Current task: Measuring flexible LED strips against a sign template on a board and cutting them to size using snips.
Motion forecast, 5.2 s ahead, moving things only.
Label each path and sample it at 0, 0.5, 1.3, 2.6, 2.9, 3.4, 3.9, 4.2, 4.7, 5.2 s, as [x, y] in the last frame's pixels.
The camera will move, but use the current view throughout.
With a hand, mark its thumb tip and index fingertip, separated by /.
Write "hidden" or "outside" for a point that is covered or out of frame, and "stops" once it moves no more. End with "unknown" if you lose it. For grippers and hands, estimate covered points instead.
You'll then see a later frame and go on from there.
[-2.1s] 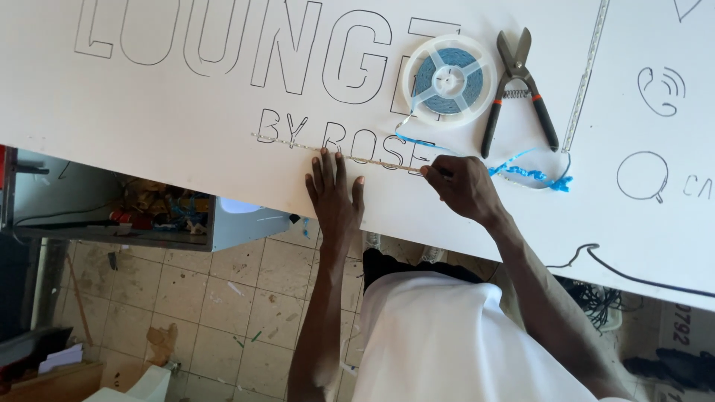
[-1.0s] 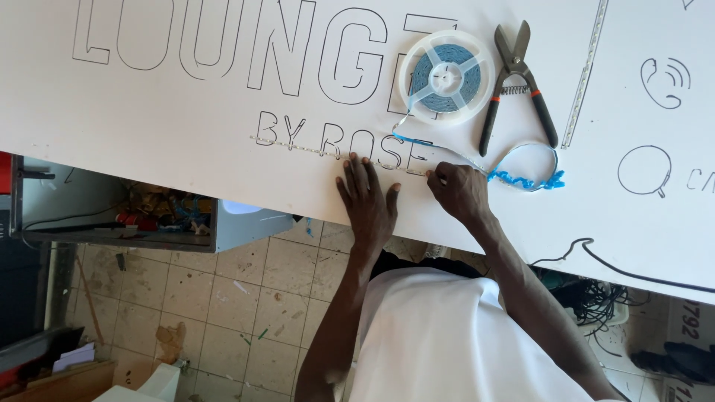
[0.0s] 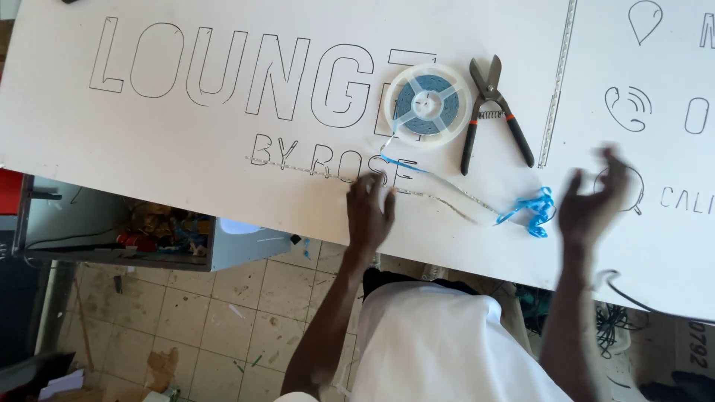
white and blue LED strip reel: [427, 105] [494, 76] [529, 63] stops
metal snips with black and orange handles: [490, 106] [541, 105] [584, 122] stops
flexible white LED strip: [374, 185] [382, 190] [402, 189] [400, 189] [404, 189] [406, 190] [408, 189] [406, 190] [408, 186] [413, 178]
left hand: [394, 188]/[384, 168] [463, 117]/[451, 90] [414, 195]/[414, 194] [409, 191]/[391, 165] [411, 182]/[394, 161] [412, 186]/[396, 164] [409, 193]/[408, 188] [408, 196]/[403, 182] [408, 201]/[417, 189] [405, 178]/[411, 164]
right hand: [582, 176]/[598, 150] [450, 173]/[455, 149] [437, 207]/[436, 207] [419, 163]/[414, 162] [421, 162]/[417, 161] [421, 169]/[421, 170] [419, 180]/[416, 171] [422, 171]/[417, 167] [418, 168]/[413, 153] [430, 194]/[419, 181]

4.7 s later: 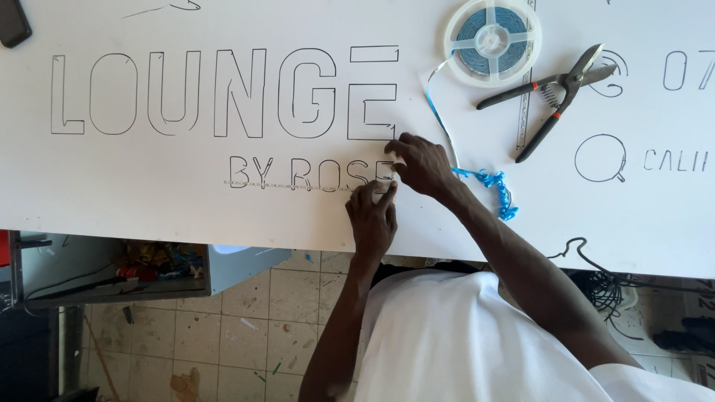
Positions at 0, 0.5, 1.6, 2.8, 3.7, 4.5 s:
white and blue LED strip reel: [492, 40] [492, 40] [490, 38] [171, 31] stops
flexible white LED strip: [389, 185] [391, 178] [376, 159] [366, 157] [366, 164] [328, 161]
tangle of blue backing tape: [497, 190] [497, 190] [304, 118] [256, 146] [266, 146] [240, 138]
left hand: [391, 201]/[398, 188] [383, 180]/[386, 165] [365, 141]/[369, 142] [347, 147]/[348, 147] [341, 161]/[342, 163] [274, 158]/[267, 155]
right hand: [396, 166]/[388, 151] [411, 191]/[398, 180] [438, 97]/[448, 71] [386, 168]/[386, 162] [401, 175]/[389, 172] [393, 184]/[385, 171]

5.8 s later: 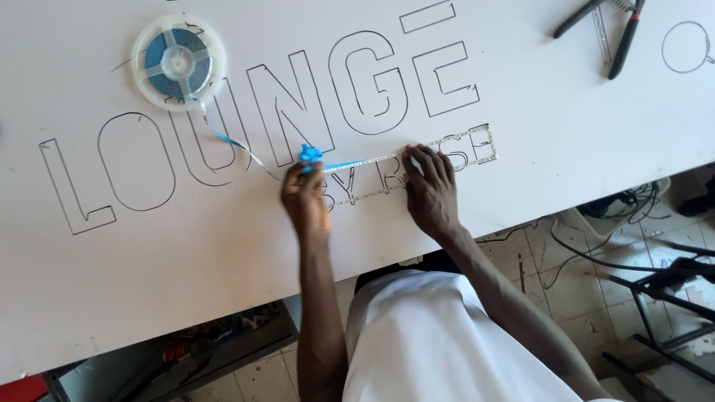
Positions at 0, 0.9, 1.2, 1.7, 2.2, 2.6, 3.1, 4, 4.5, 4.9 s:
flexible white LED strip: [380, 160] [374, 159] [363, 165] [361, 164] [347, 171] [331, 175] [314, 179] [299, 186] stops
tangle of blue backing tape: [311, 156] [200, 206] stops
left hand: [318, 167]/[307, 165] [346, 172]/[341, 173] [323, 164]/[321, 170] [316, 173]/[312, 182] [295, 188]/[307, 182] [294, 190]/[305, 185] [278, 195]/[289, 188] [267, 211]/[266, 200] [295, 228]/[296, 209] [304, 227]/[303, 202]
right hand: [403, 174]/[402, 159] [410, 172]/[399, 155] [407, 176]/[394, 157] [407, 176]/[393, 157] [371, 190]/[368, 164] [336, 203]/[333, 175] [315, 208]/[306, 182] [306, 188]/[303, 181] [298, 183]/[298, 189] [309, 184]/[300, 185]

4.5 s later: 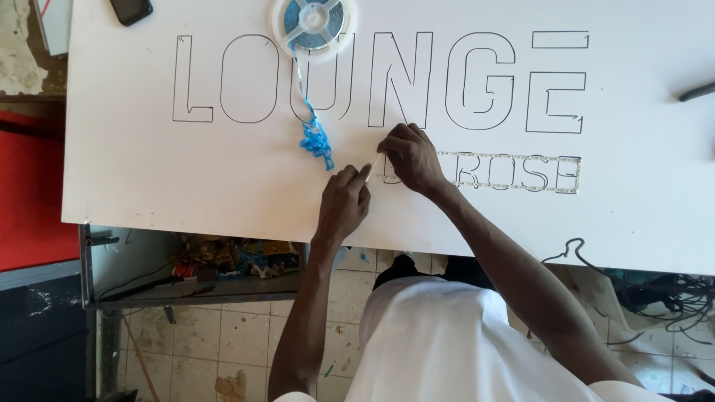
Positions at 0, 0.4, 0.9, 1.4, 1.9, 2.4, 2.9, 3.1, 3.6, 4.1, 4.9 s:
white and blue LED strip reel: [314, 18] [314, 18] [314, 18] [314, 18] [314, 18] [314, 18] [314, 18] [314, 18] [314, 18] [314, 18] [405, 46]
flexible white LED strip: [382, 154] [387, 150] [387, 149] [390, 152] [393, 149] [390, 155] [395, 158] [396, 160] [400, 161] [410, 164] [441, 166]
tangle of blue backing tape: [316, 143] [316, 143] [316, 143] [316, 143] [316, 143] [360, 150] [398, 160] stops
left hand: [364, 185]/[372, 169] [373, 188]/[380, 165] [379, 188]/[382, 157] [391, 185]/[383, 158] [382, 182]/[375, 147] [352, 168]/[372, 154] [379, 179]/[385, 167] [385, 162]/[392, 159] [387, 163]/[387, 162] [387, 163]/[384, 156] [384, 96]/[383, 96]
right hand: [383, 147]/[380, 151] [395, 149]/[386, 147] [400, 154]/[387, 150] [405, 154]/[395, 144] [385, 168]/[377, 169] [393, 183]/[390, 168] [408, 168]/[406, 164] [406, 167]/[406, 164] [413, 165]/[420, 167] [427, 167]/[427, 167] [467, 129]/[449, 129]

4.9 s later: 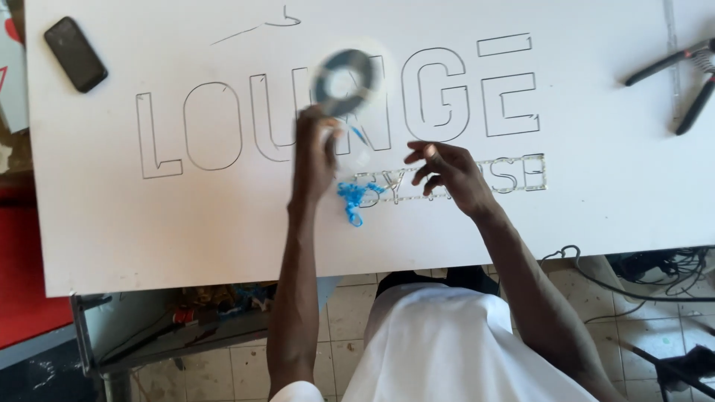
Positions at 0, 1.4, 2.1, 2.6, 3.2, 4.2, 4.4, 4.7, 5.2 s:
white and blue LED strip reel: [345, 82] [652, 76] stops
flexible white LED strip: [408, 182] [415, 185] [430, 166] [420, 173] [435, 175] [479, 178] [500, 177] [504, 175] [509, 172]
tangle of blue backing tape: [355, 198] [355, 198] [587, 145] stops
left hand: [339, 126]/[339, 125] [388, 188]/[391, 188] [383, 186]/[391, 186] [383, 180]/[391, 177] [374, 181]/[378, 175] [493, 197]/[461, 170] [493, 194]/[458, 170] [493, 191]/[452, 173] [497, 187]/[458, 170]
right hand: [425, 144]/[410, 144] [427, 188]/[427, 181] [580, 155]/[584, 122] [431, 173]/[435, 172] [473, 170]/[488, 176] [500, 175]/[507, 177] [523, 171]/[532, 175] [528, 169]/[538, 177] [544, 166]/[560, 175]

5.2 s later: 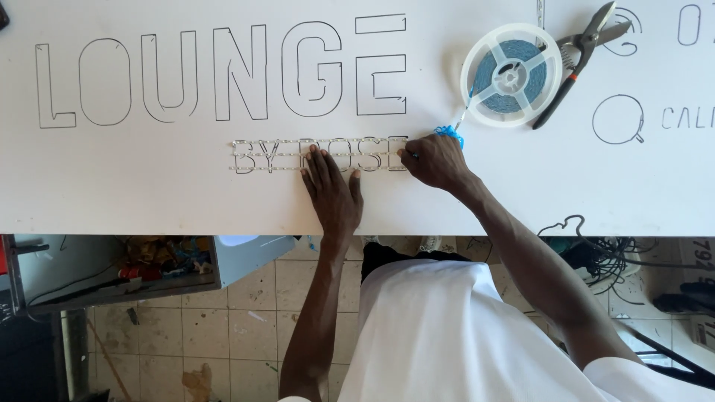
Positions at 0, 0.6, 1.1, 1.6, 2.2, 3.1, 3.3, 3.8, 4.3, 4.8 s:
metal snips with black and orange handles: [579, 51] [579, 51] [579, 51] [579, 51] [579, 51] [597, 47] [618, 3] [616, 34] [514, 112] [432, 162]
flexible white LED strip: [352, 154] [346, 156] [351, 155] [345, 154] [346, 160] [319, 158] stops
tangle of blue backing tape: [450, 135] [450, 135] [450, 135] [450, 135] [459, 132] [448, 183] stops
left hand: [359, 170]/[326, 150] [403, 179]/[379, 152] [404, 167]/[403, 153] [401, 154]/[402, 154] [401, 153]/[402, 156] [531, 71]/[508, 76] [582, 49]/[555, 19] [588, 55]/[596, 43] [499, 125]/[507, 113] [359, 150]/[368, 147]
right hand: [406, 154]/[420, 165] [405, 153]/[422, 166] [438, 149]/[437, 151] [541, 132]/[541, 94] [460, 125]/[455, 111] [608, 72]/[611, 60] [630, 46]/[641, 22] [602, 65]/[588, 59] [474, 164]/[493, 120] [397, 182]/[398, 182]

